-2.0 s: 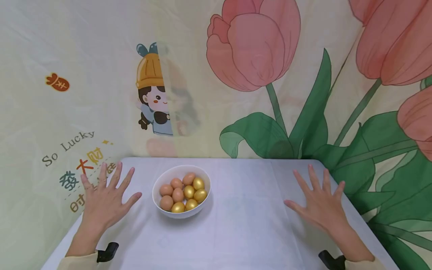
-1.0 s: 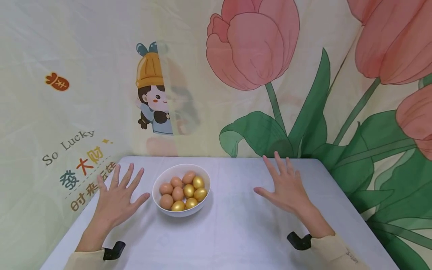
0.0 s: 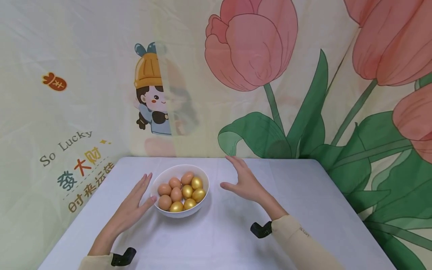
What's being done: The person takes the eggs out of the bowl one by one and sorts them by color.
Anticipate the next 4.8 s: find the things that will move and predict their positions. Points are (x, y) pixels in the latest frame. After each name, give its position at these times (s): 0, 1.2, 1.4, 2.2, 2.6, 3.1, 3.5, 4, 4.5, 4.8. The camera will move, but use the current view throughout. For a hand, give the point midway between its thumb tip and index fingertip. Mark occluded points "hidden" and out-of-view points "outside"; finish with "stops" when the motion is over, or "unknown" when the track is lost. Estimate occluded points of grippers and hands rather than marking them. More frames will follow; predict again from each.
brown egg: (164, 190) (164, 190) (164, 190) (164, 190) (164, 190) (164, 190) (162, 190) (162, 190) (172, 182) (180, 177)
right hand: (222, 171) (184, 173) (182, 174) (167, 182) (164, 186) (162, 188) (159, 188) (157, 187) (167, 179) (176, 174)

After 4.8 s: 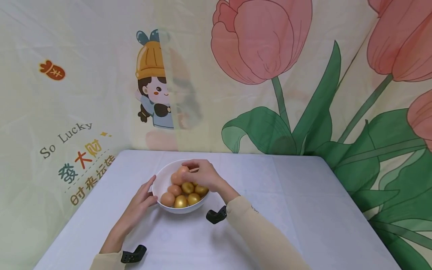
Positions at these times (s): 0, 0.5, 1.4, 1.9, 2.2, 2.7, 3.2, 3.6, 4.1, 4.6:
brown egg: (183, 173) (205, 167) (229, 176) (227, 181) stops
right hand: (179, 170) (202, 164) (227, 171) (225, 177) (223, 179) (223, 179) (223, 179) (223, 179) (225, 175) (220, 168)

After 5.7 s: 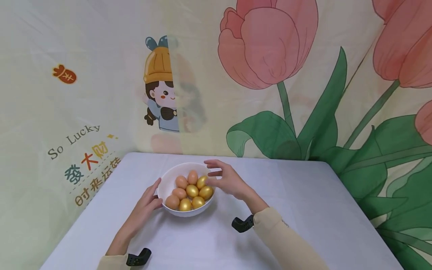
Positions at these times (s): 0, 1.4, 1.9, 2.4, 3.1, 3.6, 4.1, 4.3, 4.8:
brown egg: (182, 182) (182, 182) (182, 182) (175, 184) (173, 183) (174, 181) (188, 176) (192, 175) (204, 171)
right hand: (202, 173) (186, 177) (180, 181) (174, 185) (170, 183) (171, 180) (182, 175) (186, 173) (199, 170)

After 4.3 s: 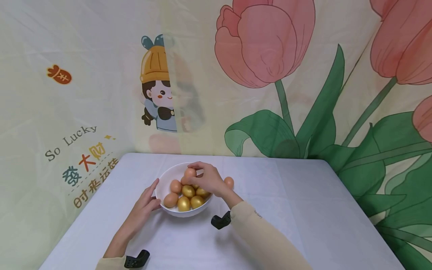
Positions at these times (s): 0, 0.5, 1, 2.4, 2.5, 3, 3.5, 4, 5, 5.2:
brown egg: (190, 175) (202, 171) (219, 173) (241, 184) stops
right hand: (185, 174) (198, 170) (216, 170) (240, 181) stops

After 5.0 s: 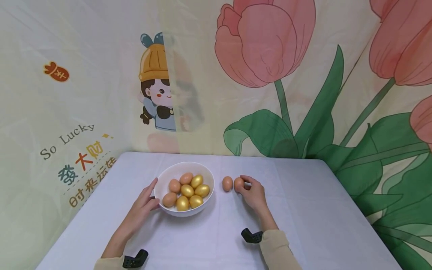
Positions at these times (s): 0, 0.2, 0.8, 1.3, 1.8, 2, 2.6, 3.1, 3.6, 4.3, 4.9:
right hand: (237, 181) (237, 181) (237, 180) (238, 180) (232, 172) (224, 169) (197, 172) (183, 178) (176, 181) (167, 184) (165, 186)

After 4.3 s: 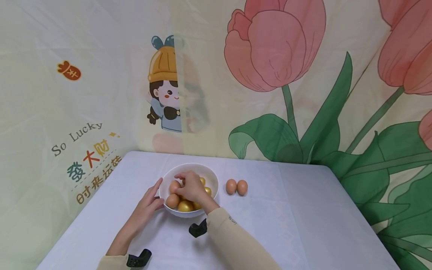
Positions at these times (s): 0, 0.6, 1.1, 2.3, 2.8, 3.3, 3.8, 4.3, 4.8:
brown egg: (175, 187) (175, 188) (175, 187) (191, 178) (218, 175) (249, 181) (256, 188) stops
right hand: (172, 184) (170, 186) (171, 185) (186, 177) (214, 174) (247, 179) (254, 187) stops

